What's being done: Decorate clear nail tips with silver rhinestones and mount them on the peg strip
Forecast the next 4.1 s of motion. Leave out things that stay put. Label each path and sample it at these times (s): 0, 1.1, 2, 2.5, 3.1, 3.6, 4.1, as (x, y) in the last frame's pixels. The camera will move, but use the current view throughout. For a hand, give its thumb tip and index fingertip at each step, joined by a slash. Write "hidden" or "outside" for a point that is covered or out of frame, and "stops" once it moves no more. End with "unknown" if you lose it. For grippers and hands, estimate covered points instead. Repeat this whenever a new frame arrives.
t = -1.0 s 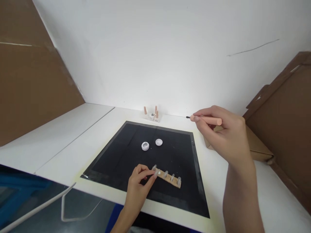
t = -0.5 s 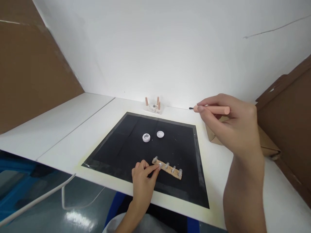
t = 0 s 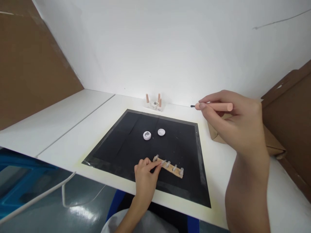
clear nail tip on metal holder: (169, 164) (169, 164) (169, 165) (168, 164) (167, 166) (163, 173) (161, 139)
left hand: (158, 164)/(162, 164) (161, 165)/(161, 166) (167, 170)/(168, 164) (168, 169)/(169, 163) (164, 169)/(168, 166) (162, 172)/(164, 169) (161, 141)/(161, 143)

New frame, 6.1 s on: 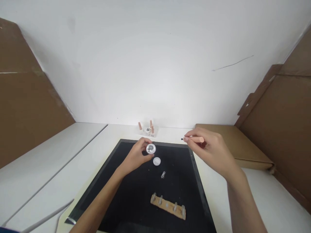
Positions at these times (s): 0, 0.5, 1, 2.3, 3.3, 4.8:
peach-handled gel brush: (193, 139) (197, 142) (200, 148) (188, 150) stops
small white jar of silver rhinestones: (151, 149) (160, 143) (156, 142) (162, 138) (163, 137) (165, 141)
left hand: (153, 155)/(152, 145) (163, 154)/(165, 139) (158, 156)/(158, 137) (158, 142)/(167, 138) (157, 149)/(168, 139) (162, 149)/(172, 144)
right hand: (187, 139)/(186, 144) (189, 139)/(186, 143) (189, 149)/(185, 145) (181, 152)/(173, 150) (182, 151)/(173, 148) (182, 149)/(175, 146)

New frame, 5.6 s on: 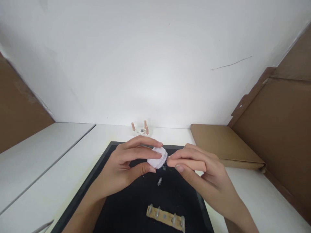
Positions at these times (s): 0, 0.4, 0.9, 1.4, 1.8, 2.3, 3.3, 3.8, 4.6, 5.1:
peach-handled gel brush: (186, 164) (185, 164) (185, 165) (182, 162) (191, 163) (190, 168) (190, 170) (190, 172) (198, 173) (198, 162)
small white jar of silver rhinestones: (158, 158) (157, 159) (157, 161) (155, 163) (154, 163) (155, 162) (157, 164) (157, 165) (157, 161) (148, 154)
left hand: (155, 166)/(164, 159) (154, 167)/(161, 162) (152, 168)/(159, 166) (150, 170)/(156, 171) (150, 171)/(153, 172) (153, 174)/(157, 170) (155, 177)/(161, 168) (156, 180)/(159, 159) (157, 176)/(161, 157) (151, 164)/(146, 148)
right hand: (176, 164)/(168, 166) (175, 164)/(168, 168) (175, 165)/(166, 174) (177, 156)/(167, 171) (189, 159)/(176, 168) (181, 166)/(173, 176) (180, 168)/(178, 179) (181, 170)/(176, 179) (202, 172)/(186, 182) (193, 154)/(185, 170)

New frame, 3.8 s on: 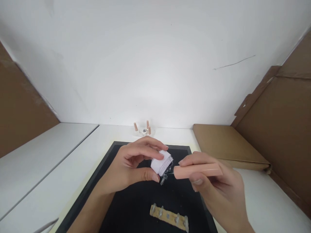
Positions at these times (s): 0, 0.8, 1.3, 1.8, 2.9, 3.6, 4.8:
peach-handled gel brush: (196, 171) (204, 172) (203, 162) (205, 162) (211, 164) (212, 172) (211, 172)
small white jar of silver rhinestones: (162, 164) (162, 160) (152, 154) (141, 174) (142, 172) (142, 172) hidden
clear nail tip on metal holder: (162, 182) (162, 182) (162, 182) (162, 182) (160, 183) (159, 181) (165, 169)
left hand: (162, 179)/(165, 158) (162, 175)/(166, 156) (155, 163)/(150, 148) (140, 178)/(141, 162) (160, 185)/(159, 179) (162, 180)/(162, 172) (172, 172)/(169, 171)
right hand: (187, 169)/(181, 178) (208, 172)/(192, 181) (198, 153)/(189, 170) (198, 153)/(193, 169) (203, 156)/(194, 167) (204, 165)/(193, 171) (202, 170)/(191, 165)

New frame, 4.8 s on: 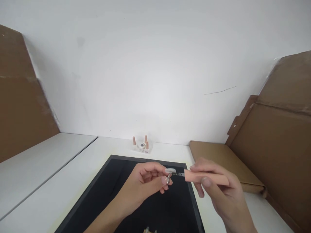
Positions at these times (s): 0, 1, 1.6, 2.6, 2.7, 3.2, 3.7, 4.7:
peach-handled gel brush: (204, 177) (207, 184) (199, 187) (197, 189) (198, 189) (202, 189) (201, 190) (201, 182)
right hand: (198, 176)/(189, 172) (197, 183)/(189, 180) (188, 190)/(180, 181) (196, 187)/(182, 194) (195, 187)/(182, 194) (196, 185)/(185, 196) (194, 187)/(185, 199) (193, 180)/(186, 180)

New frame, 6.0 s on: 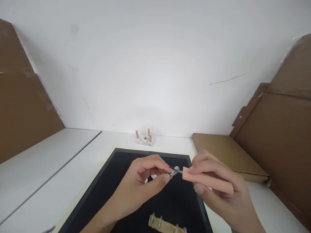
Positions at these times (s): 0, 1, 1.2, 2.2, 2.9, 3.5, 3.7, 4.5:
peach-handled gel brush: (205, 180) (208, 185) (207, 184) (206, 184) (208, 188) (211, 175) (206, 173) (201, 171)
clear nail tip on metal holder: (174, 172) (176, 173) (177, 172) (177, 172) (172, 167) (168, 170) (168, 172) (173, 174)
left hand: (170, 174)/(175, 178) (172, 173)/(177, 177) (172, 173)/(177, 177) (174, 169)/(176, 175) (170, 163)/(170, 171) (166, 166)/(169, 166) (167, 167)/(171, 168) (174, 174)/(178, 180)
right hand: (191, 180)/(189, 176) (192, 177)/(190, 197) (196, 179)/(191, 200) (211, 191)/(191, 212) (212, 195)/(194, 211) (207, 183)/(198, 176) (202, 178)/(192, 173) (196, 174)/(187, 174)

